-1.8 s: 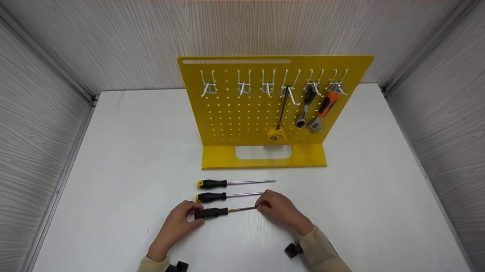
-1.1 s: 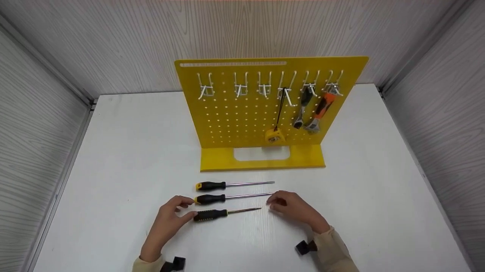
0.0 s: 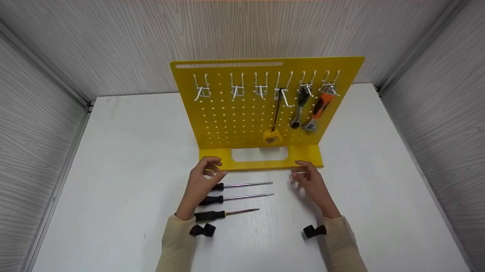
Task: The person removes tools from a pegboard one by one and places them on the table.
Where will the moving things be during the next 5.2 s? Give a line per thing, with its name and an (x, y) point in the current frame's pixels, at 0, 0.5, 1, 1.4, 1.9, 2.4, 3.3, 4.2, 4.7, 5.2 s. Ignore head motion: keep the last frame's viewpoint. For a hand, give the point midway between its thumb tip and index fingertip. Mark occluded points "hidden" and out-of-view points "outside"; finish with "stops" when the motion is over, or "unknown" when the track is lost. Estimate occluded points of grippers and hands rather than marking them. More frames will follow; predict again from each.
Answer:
yellow tape measure with black strap: (272, 137) (272, 137) (272, 137) (272, 137) (276, 137) (277, 140) (277, 149) (285, 152) (291, 156) (299, 161)
left hand: (221, 163) (234, 143) (256, 131) (267, 123) (274, 116) (275, 112) (277, 117) (282, 123) (285, 129) (279, 134)
right hand: (290, 164) (287, 152) (283, 143) (278, 141) (276, 137) (273, 137) (277, 148) (285, 148) (291, 151) (299, 155)

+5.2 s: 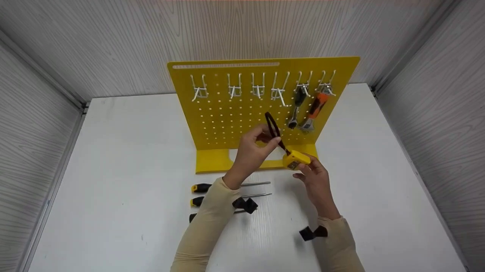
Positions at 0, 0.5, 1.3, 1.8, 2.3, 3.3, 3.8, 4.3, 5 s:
yellow tape measure with black strap: (296, 160) (309, 168) (325, 178) (326, 182) (322, 182) (322, 180) (327, 179) stops
left hand: (277, 134) (269, 145) (268, 168) (271, 174) (269, 177) (267, 176) (266, 175) (264, 169) (266, 140)
right hand: (296, 154) (310, 160) (326, 168) (328, 170) (323, 170) (324, 168) (326, 169) (330, 169) (321, 147)

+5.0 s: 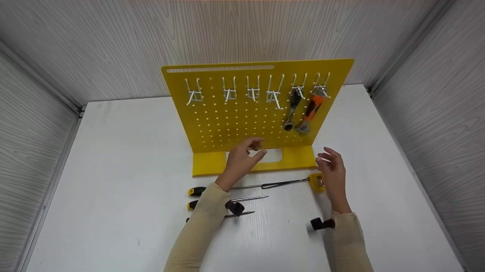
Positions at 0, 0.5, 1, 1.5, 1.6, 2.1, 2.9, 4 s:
ratchet wrench with dark handle: (293, 111) (293, 111) (293, 111) (293, 111) (293, 111) (293, 111) (295, 115) (299, 122)
left hand: (263, 143) (271, 125) (278, 118) (284, 117) (284, 118) (286, 119) (290, 123) (294, 130)
right hand: (317, 149) (297, 139) (289, 133) (287, 127) (287, 127) (286, 127) (288, 133) (293, 138)

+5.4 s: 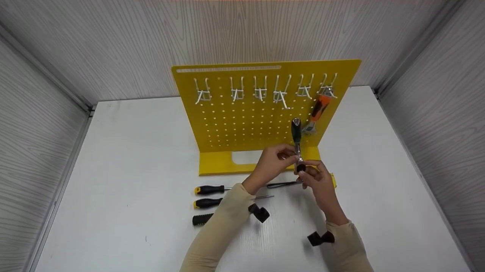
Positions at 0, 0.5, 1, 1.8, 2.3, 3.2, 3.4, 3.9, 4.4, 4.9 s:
ratchet wrench with dark handle: (298, 146) (291, 160) (289, 170) (301, 184) (303, 192) (304, 200) stops
left hand: (296, 152) (290, 160) (288, 168) (287, 185) (286, 189) (286, 199) stops
right hand: (298, 163) (297, 172) (303, 172) (317, 178) (318, 185) (319, 195) stops

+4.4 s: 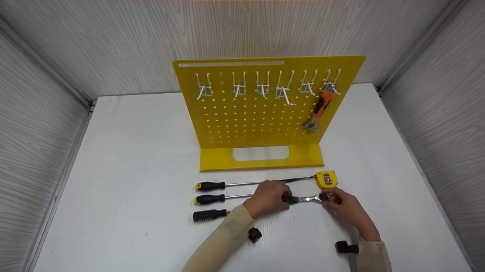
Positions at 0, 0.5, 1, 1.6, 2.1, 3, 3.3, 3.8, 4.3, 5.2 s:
left hand: (285, 198) (285, 198) (286, 198) (288, 180) (291, 163) (307, 124) (307, 122) (303, 121) (305, 125) (309, 134)
right hand: (320, 194) (320, 194) (323, 193) (328, 180) (329, 159) (318, 132) (313, 130) (308, 129) (308, 131) (311, 139)

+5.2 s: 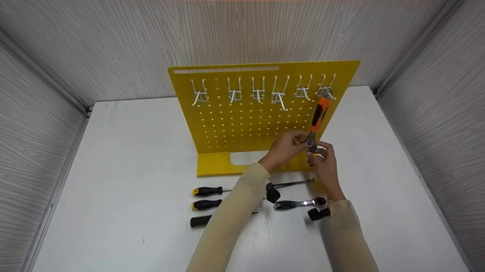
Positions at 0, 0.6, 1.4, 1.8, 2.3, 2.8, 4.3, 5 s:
adjustable wrench with orange handle: (318, 120) (318, 122) (321, 125) (326, 131) (318, 141) (308, 150) (281, 179) (285, 196)
left hand: (306, 138) (306, 139) (307, 143) (310, 148) (306, 159) (301, 166) (279, 179) (271, 191)
right hand: (308, 143) (310, 146) (312, 149) (313, 154) (309, 164) (307, 174) (300, 189) (311, 194)

